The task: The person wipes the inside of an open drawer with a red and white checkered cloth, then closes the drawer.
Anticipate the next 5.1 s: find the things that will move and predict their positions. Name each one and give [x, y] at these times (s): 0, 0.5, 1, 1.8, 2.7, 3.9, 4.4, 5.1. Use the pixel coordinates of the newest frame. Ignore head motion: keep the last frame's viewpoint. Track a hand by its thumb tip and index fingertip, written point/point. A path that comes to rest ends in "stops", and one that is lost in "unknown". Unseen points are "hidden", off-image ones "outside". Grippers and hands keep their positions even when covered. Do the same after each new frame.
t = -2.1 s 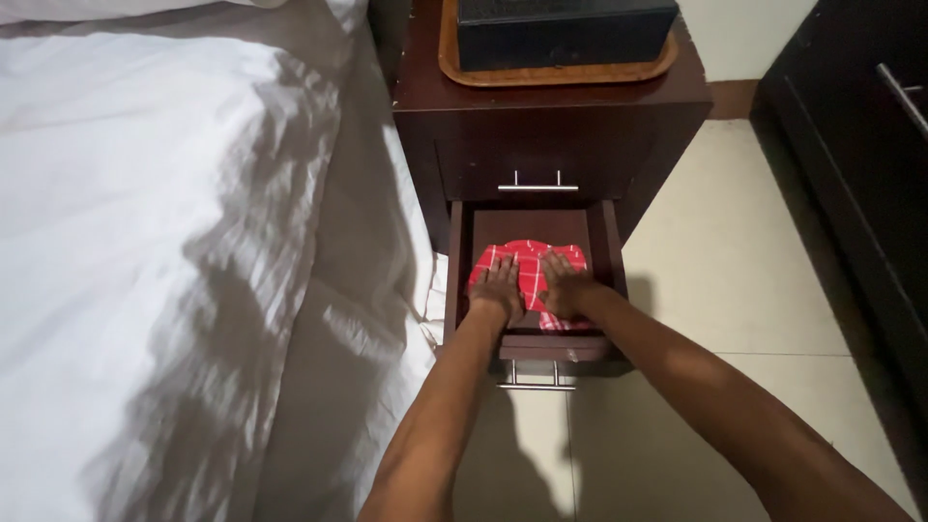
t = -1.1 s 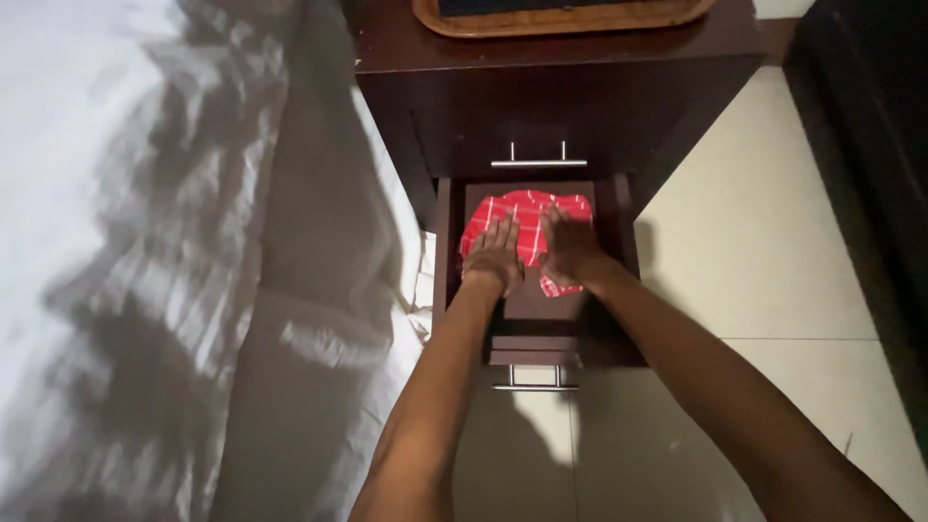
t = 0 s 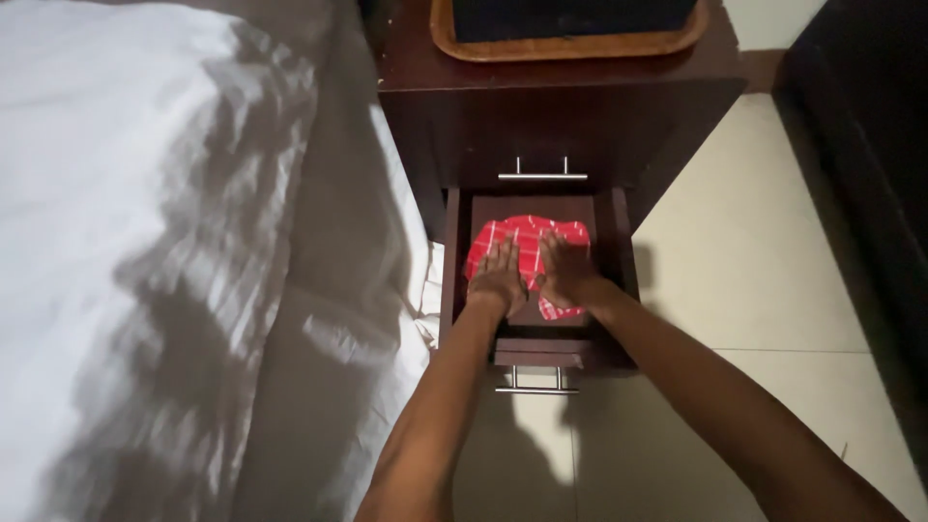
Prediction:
left hand: [524, 276]/[514, 241] [516, 267]/[506, 231] [523, 290]/[511, 250] [521, 282]/[515, 239] [512, 292]/[514, 246] [517, 268]/[513, 229] [517, 286]/[513, 248] [517, 293]/[512, 249]

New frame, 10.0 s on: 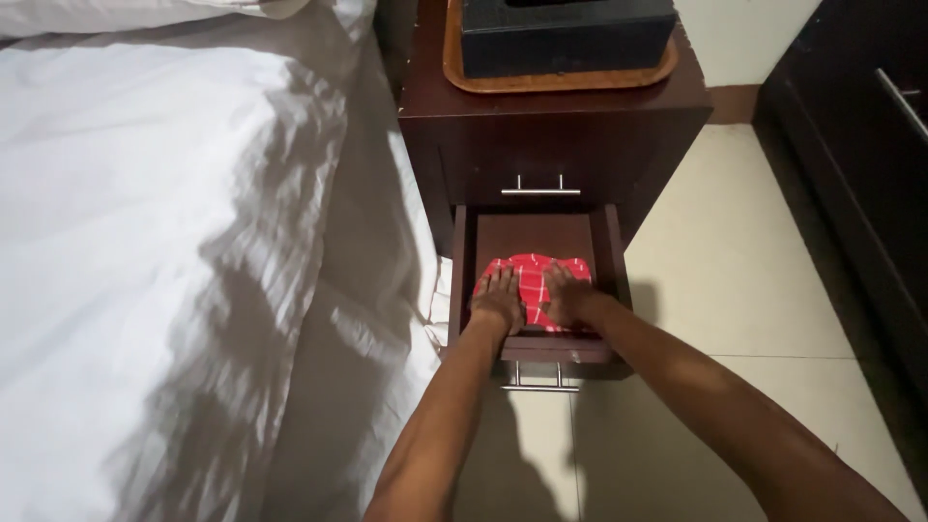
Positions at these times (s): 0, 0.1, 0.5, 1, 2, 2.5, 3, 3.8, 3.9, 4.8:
red and white checkered cloth: [532, 290] [531, 287] [527, 275] [523, 256] [521, 281] [517, 269] [514, 273] [520, 296] [520, 292] [520, 267]
left hand: [520, 307]/[515, 271] [520, 305]/[515, 269] [520, 291]/[511, 253] [516, 268]/[508, 236] [510, 296]/[499, 259] [507, 278]/[497, 244] [506, 285]/[493, 251] [507, 312]/[496, 275] [509, 304]/[498, 268] [507, 274]/[495, 244]
right hand: [541, 306]/[544, 268] [539, 303]/[544, 265] [537, 289]/[541, 248] [534, 270]/[537, 230] [529, 293]/[539, 253] [529, 276]/[532, 239] [524, 281]/[529, 244] [528, 315]/[531, 272] [528, 308]/[529, 266] [528, 278]/[533, 239]

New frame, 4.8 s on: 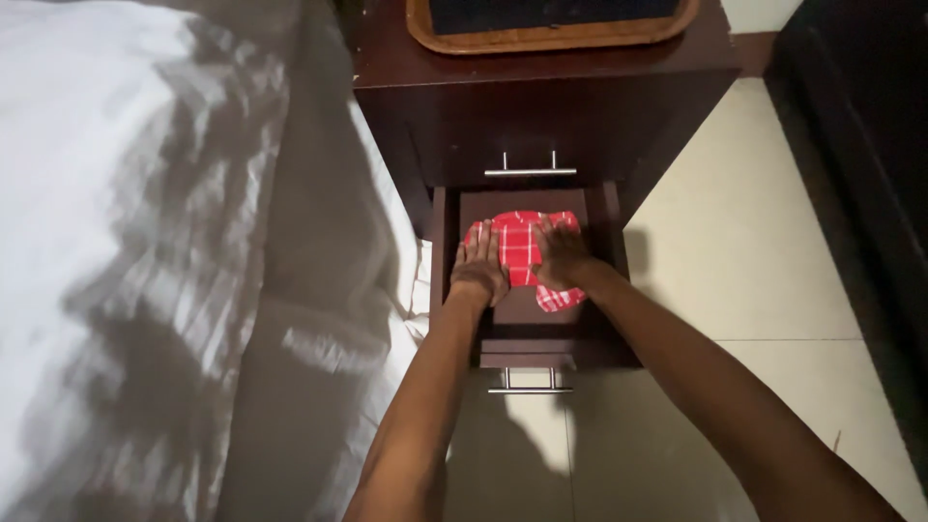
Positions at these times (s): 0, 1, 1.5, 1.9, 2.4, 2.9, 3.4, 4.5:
red and white checkered cloth: [521, 254] [515, 266] [512, 233] [511, 265] [512, 279] [507, 270] [502, 255] hidden
left hand: [506, 264]/[493, 228] [500, 282]/[490, 239] [500, 246]/[487, 212] [497, 278]/[484, 240] [500, 290]/[482, 249] [482, 271]/[485, 237] [472, 278]/[475, 228] unknown
right hand: [529, 266]/[535, 221] [526, 279]/[530, 234] [524, 247]/[527, 204] [522, 276]/[526, 232] [522, 292]/[537, 244] [519, 271]/[520, 237] [517, 258]/[528, 216] unknown

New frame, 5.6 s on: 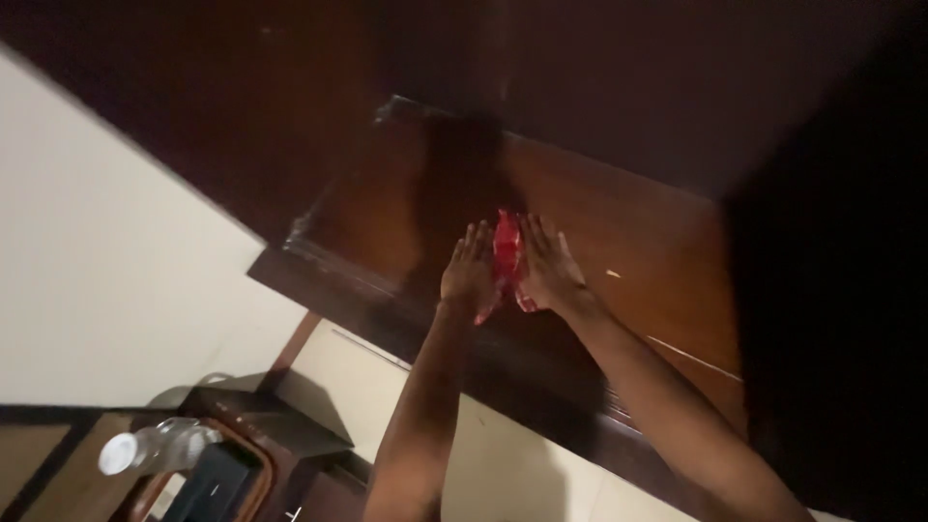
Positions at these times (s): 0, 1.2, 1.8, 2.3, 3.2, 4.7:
red and white checkered cloth: [506, 264] [572, 314] [572, 314] hidden hidden hidden
dark wooden drawer with metal handle: [336, 497] [336, 497] [336, 497] [336, 497] outside outside
left hand: [498, 280]/[488, 228] [313, 347]/[294, 314] outside outside outside outside
right hand: [519, 278]/[522, 220] [357, 313]/[355, 273] outside outside outside/[364, 500] outside/[370, 500]

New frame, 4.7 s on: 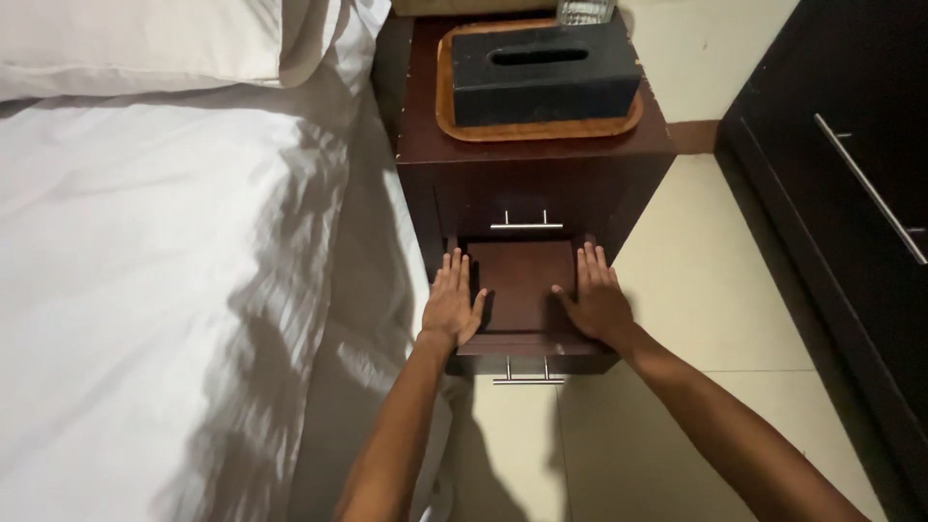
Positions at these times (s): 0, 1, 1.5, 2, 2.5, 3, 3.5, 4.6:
dark wooden drawer with metal handle: [525, 306] [526, 311] [528, 307] [531, 297] [528, 296] [525, 289] [526, 284] [526, 280]
left hand: [484, 289]/[462, 253] [497, 309]/[472, 273] [497, 293]/[471, 260] [509, 305]/[482, 269] [502, 291]/[474, 258] [498, 305]/[488, 268] [502, 299]/[489, 262] [509, 314]/[498, 278]
right hand: [554, 289]/[583, 248] [550, 305]/[578, 266] [555, 288]/[582, 252] [551, 299]/[576, 259] [552, 286]/[578, 250] [546, 308]/[561, 269] [548, 300]/[561, 262] [529, 326]/[550, 276]

